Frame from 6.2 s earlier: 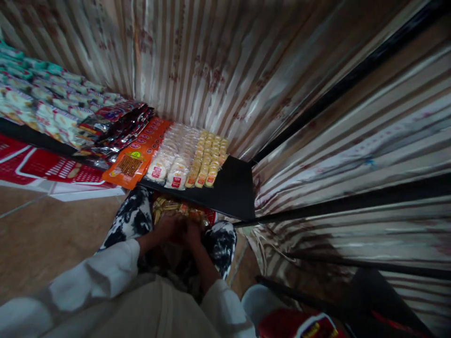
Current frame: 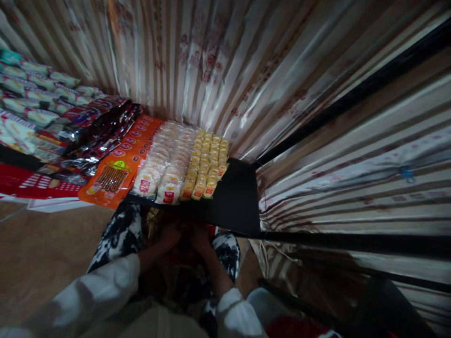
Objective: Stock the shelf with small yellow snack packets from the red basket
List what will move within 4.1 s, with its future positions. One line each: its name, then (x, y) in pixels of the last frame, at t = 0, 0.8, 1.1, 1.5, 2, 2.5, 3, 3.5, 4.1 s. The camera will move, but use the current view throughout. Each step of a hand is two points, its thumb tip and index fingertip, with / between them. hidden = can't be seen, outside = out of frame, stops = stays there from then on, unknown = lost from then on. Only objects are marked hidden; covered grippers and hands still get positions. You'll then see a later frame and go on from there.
small yellow snack packet: hidden (185, 232) (191, 241) (204, 234) (231, 205) (224, 177) stops
left hand: (181, 227)/(185, 220) (181, 236)/(182, 230) (185, 243)/(183, 241) (200, 246)/(199, 243) (218, 221)/(222, 219) (229, 198)/(224, 186) (226, 190)/(221, 182) (221, 191)/(216, 180) (226, 203)/(225, 193)
right hand: (188, 229)/(186, 221) (190, 238)/(193, 227) (196, 244)/(199, 227) (202, 243)/(205, 233) (230, 212)/(231, 203) (223, 182)/(226, 175) (222, 181)/(225, 174) (220, 181)/(221, 175) (224, 192)/(227, 184)

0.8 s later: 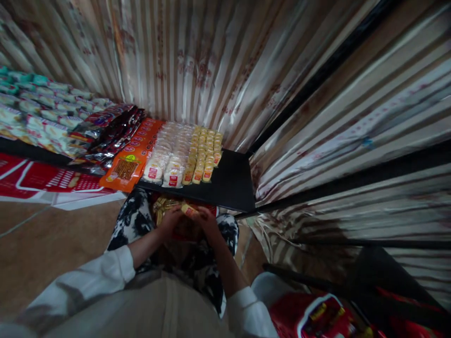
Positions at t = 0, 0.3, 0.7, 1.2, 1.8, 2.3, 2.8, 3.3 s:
small yellow snack packet: (190, 210) (196, 215) (206, 208) (227, 185) (220, 164) stops
left hand: (186, 212)/(187, 209) (190, 216)/(189, 217) (202, 215)/(202, 216) (216, 196)/(219, 195) (225, 178)/(221, 170) (222, 174)/(218, 168) (218, 175)/(214, 168) (223, 183)/(222, 176)
right hand: (195, 215)/(196, 209) (199, 216)/(202, 205) (204, 213)/(206, 208) (226, 190)/(228, 184) (220, 168)/(222, 163) (219, 167)/(221, 162) (218, 168)/(218, 164) (221, 176)/(223, 170)

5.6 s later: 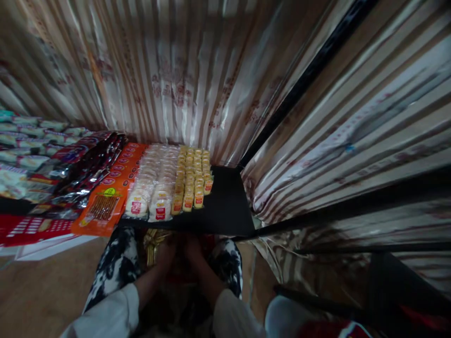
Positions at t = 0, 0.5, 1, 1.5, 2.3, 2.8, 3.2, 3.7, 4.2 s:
small yellow snack packet: hidden (179, 250) (198, 239) (215, 204) (208, 191) stops
right hand: (183, 239)/(179, 234) (183, 256)/(180, 240) (197, 250)/(195, 238) (216, 211)/(215, 205) (212, 199)/(210, 192) (213, 198)/(210, 191) (220, 191)/(217, 186) (220, 186)/(210, 180) (218, 186)/(211, 180)

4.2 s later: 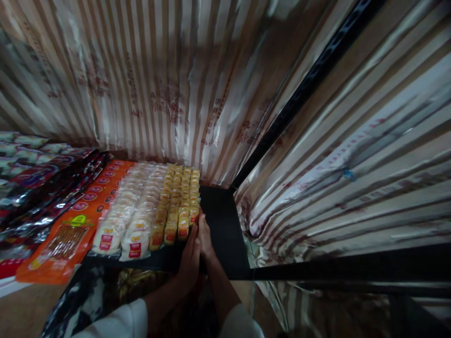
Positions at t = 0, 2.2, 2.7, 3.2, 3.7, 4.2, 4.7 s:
small yellow snack packet: hidden hidden hidden hidden (164, 295) (192, 272) (200, 232)

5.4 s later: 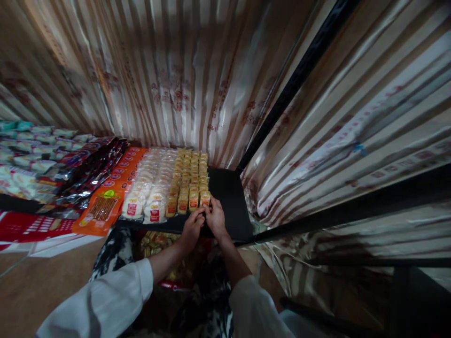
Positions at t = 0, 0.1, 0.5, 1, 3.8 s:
left hand: (202, 218)/(206, 209) (202, 218)/(206, 209) (201, 216)/(206, 207) (200, 216)/(204, 209) (163, 257)/(166, 257)
right hand: (206, 205)/(208, 194) (206, 205)/(207, 194) (207, 204)/(208, 195) (206, 204)/(207, 196) (170, 254)/(172, 243)

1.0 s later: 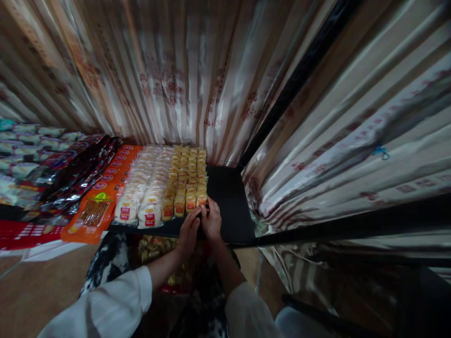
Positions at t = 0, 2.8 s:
left hand: (198, 219)/(203, 210) (160, 263)/(163, 262)
right hand: (204, 205)/(205, 197) (167, 259)/(170, 247)

